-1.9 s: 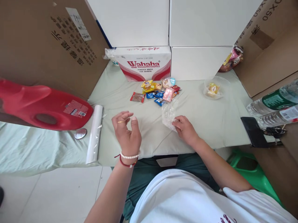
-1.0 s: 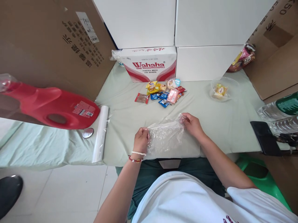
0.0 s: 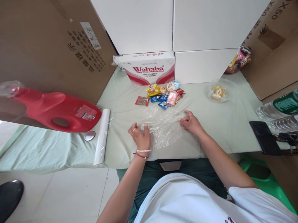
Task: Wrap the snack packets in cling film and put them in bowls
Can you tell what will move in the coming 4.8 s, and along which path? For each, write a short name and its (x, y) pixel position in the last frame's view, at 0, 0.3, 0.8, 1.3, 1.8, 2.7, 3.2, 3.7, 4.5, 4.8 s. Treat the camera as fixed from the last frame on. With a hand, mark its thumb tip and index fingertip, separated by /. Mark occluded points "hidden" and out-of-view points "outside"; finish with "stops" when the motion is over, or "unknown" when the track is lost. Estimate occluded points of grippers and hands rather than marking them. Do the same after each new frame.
cling film sheet: (164, 129) (168, 129) (166, 130) (162, 126) (162, 126) (162, 126) (162, 126) (162, 126) (169, 134) (168, 127)
yellow snack packet: (154, 93) (154, 93) (154, 93) (154, 93) (154, 93) (153, 92) (166, 121) (168, 122) (168, 126) (168, 126)
right hand: (179, 119)/(182, 112) (182, 123)/(183, 115) (181, 124)/(178, 120) (194, 112)/(192, 110) (162, 107)/(157, 103) (160, 93)/(154, 89) (168, 115)/(168, 116) (170, 127)/(166, 120) (187, 144)/(182, 144) (183, 128)/(179, 130)

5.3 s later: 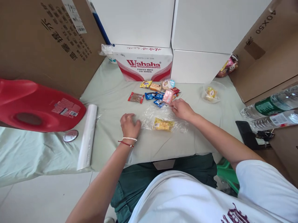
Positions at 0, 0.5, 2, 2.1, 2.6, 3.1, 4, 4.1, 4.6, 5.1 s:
cling film sheet: (164, 120) (163, 123) (170, 124) (171, 125) (157, 123) (158, 122) (212, 93) (212, 93) (215, 94) (215, 94)
yellow snack packet: (163, 125) (166, 125) (165, 123) (165, 124) (156, 123) (157, 122) (212, 93) (211, 93) (215, 94) (215, 94)
left hand: (137, 120)/(134, 115) (157, 130)/(161, 124) (165, 134)/(169, 125) (164, 136)/(169, 125) (163, 136)/(168, 126) (143, 143)/(148, 140) (145, 143)/(149, 142) (145, 143)/(148, 142) (145, 145)/(150, 144) (82, 137)/(83, 143)
right hand: (173, 108)/(170, 108) (164, 107)/(162, 107) (176, 129)/(173, 126) (181, 128)/(181, 122) (161, 120)/(157, 120) (152, 129)/(155, 119) (211, 92)/(212, 92) (215, 90)/(214, 92) (173, 94)/(170, 94) (189, 128)/(187, 127)

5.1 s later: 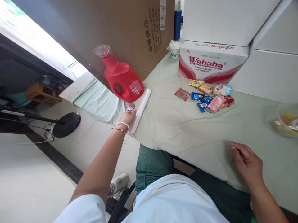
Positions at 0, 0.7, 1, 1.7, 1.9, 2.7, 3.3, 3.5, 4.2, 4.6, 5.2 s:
cling film roll: (140, 111) (169, 126) (177, 132) (172, 136) (175, 137) (146, 108) (140, 109) stops
white paper bowl: (175, 51) (175, 51) (175, 51) (175, 51) (175, 51) (175, 51) (175, 51) (175, 54) (172, 68) (201, 125) (196, 136)
crumpled wad of clear film: (174, 45) (174, 45) (174, 45) (174, 45) (174, 45) (174, 45) (174, 45) (173, 48) (169, 67) (197, 124) (206, 127)
left hand: (136, 111)/(134, 115) (176, 134)/(167, 132) (184, 141)/(175, 136) (179, 138)/(177, 139) (180, 137)/(176, 138) (147, 115)/(144, 112) (170, 60)/(170, 58) unknown
right hand: (232, 148)/(228, 145) (202, 130)/(192, 130) (187, 122)/(184, 131) (192, 131)/(194, 143) (204, 128)/(206, 140) (198, 123)/(200, 130) unknown

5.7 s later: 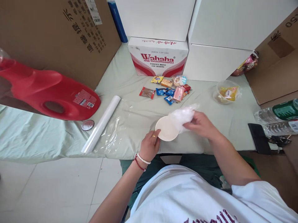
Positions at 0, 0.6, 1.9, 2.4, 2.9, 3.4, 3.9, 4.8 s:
white paper bowl: (167, 129) (166, 137) (271, 37) hidden hidden hidden hidden hidden
crumpled wad of clear film: (183, 117) (196, 80) (202, 83) stops
cling film sheet: hidden hidden hidden hidden (206, 83) (188, 137) (179, 140) (179, 139)
left hand: (158, 137)/(162, 130) (158, 147)/(163, 142) (166, 140)/(169, 137) (165, 142)/(170, 140) (163, 144)/(169, 141) (187, 143)/(181, 132) (169, 135)/(165, 135) (161, 131)/(162, 130)
right hand: (182, 121)/(180, 117) (197, 88)/(205, 79) (269, 58)/(265, 60) (233, 96)/(230, 96) (206, 79)/(209, 79) (190, 125)/(191, 126) (185, 139)/(186, 138) (187, 133)/(187, 133)

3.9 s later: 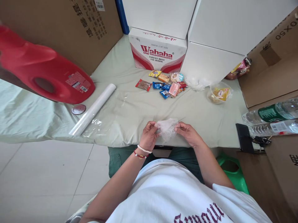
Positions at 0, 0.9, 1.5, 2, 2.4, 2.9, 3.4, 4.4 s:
cling film sheet: (167, 128) (170, 124) (164, 118) (164, 118) (162, 117) (160, 115) stops
pink snack packet: (174, 89) (174, 89) (174, 89) (174, 89) (174, 89) (174, 89) (178, 87) (162, 118)
left hand: (159, 124)/(156, 125) (152, 121)/(153, 121) (148, 108)/(149, 115) (155, 116)/(154, 109) (154, 121)/(149, 111) (154, 122)/(149, 111) (154, 122)/(149, 112) (151, 122)/(149, 111)
right hand: (174, 129)/(175, 130) (176, 124)/(177, 125) (175, 113)/(177, 114) (177, 113)/(176, 115) (165, 122)/(161, 118) (195, 100)/(194, 101) (178, 87)/(180, 89) (165, 113)/(163, 115)

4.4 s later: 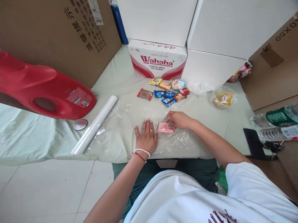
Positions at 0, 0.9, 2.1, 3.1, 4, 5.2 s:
cling film sheet: (170, 131) (170, 131) (170, 131) (170, 131) (169, 135) (157, 126)
blue snack packet: (169, 95) (187, 103) (190, 112) stops
red snack packet: (184, 92) (184, 92) hidden (161, 126) (163, 128) (163, 125)
right hand: (169, 123)/(167, 124) (186, 109)/(187, 104) unknown

